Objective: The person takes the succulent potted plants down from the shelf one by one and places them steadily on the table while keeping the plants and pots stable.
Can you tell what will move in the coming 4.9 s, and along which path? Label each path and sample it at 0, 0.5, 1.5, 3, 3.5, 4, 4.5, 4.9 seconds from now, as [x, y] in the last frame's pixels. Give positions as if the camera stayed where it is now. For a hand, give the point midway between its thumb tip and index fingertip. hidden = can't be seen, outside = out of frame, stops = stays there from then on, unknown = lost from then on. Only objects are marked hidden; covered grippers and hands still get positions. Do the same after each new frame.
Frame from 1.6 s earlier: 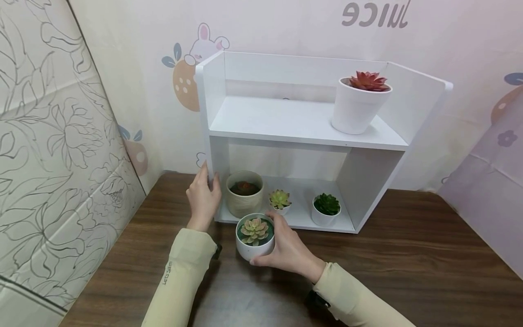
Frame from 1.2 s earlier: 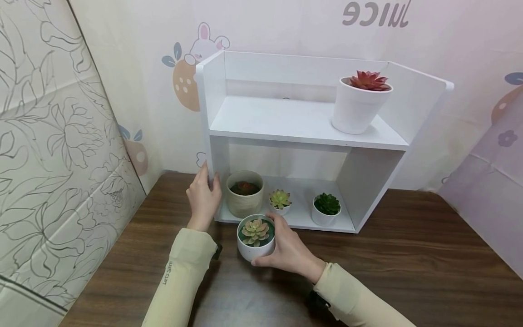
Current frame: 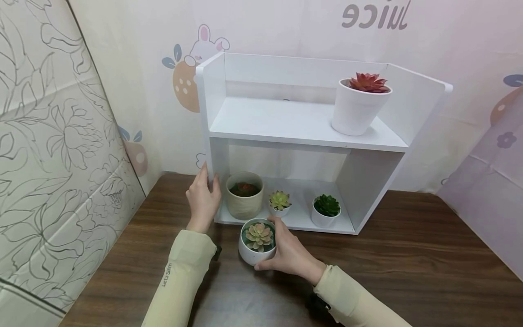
right hand: [269, 242] [269, 243] [269, 242] [272, 232] [276, 225] [282, 219] [291, 210] [302, 202]

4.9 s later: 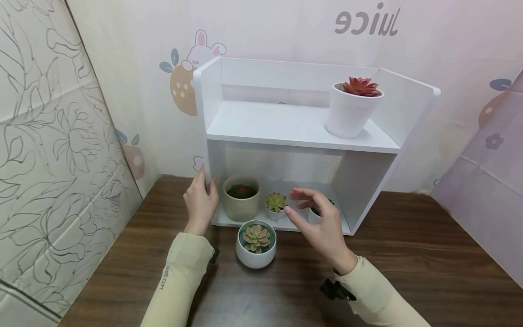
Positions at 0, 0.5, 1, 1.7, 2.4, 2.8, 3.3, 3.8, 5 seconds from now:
right hand: [298, 202] [309, 192] [319, 184] [337, 171] [351, 158] [361, 151] [382, 135] [382, 128] [378, 112]

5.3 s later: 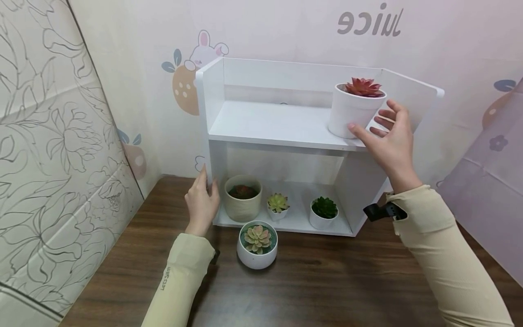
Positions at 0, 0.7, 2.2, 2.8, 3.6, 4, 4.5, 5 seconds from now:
tall white pot with red succulent: [356, 109] [356, 109] [357, 109] [360, 111] [366, 115] [368, 120] [368, 127] [365, 134]
right hand: [379, 111] [370, 107] [366, 108] [368, 110] [373, 117] [376, 122] [375, 127] [373, 136]

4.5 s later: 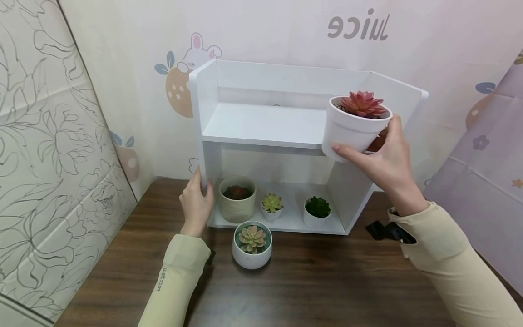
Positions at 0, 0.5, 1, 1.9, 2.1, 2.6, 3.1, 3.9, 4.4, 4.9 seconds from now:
tall white pot with red succulent: [356, 127] [353, 134] [351, 142] [340, 155] [338, 158] [333, 166] [330, 171] [324, 183] [319, 190] [315, 196]
right hand: [364, 128] [362, 136] [359, 144] [348, 157] [346, 160] [341, 168] [340, 175] [333, 186] [327, 193] [324, 199]

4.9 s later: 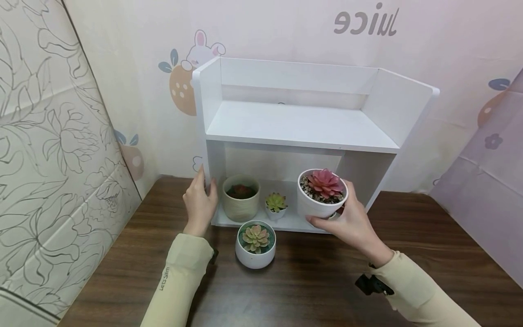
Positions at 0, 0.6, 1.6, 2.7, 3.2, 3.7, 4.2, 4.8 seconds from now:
tall white pot with red succulent: [320, 196] [317, 204] [311, 219] [304, 232] [299, 237] [296, 240] stops
right hand: [329, 199] [326, 208] [318, 222] [312, 234] [310, 237] [308, 242] stops

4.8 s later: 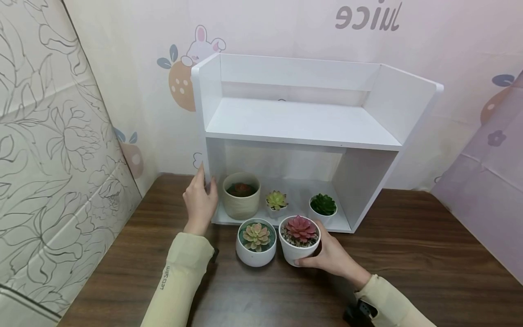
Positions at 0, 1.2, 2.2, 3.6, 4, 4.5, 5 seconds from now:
right hand: [308, 243] [309, 244] [312, 233] [281, 208] [274, 202] [262, 194] [255, 191]

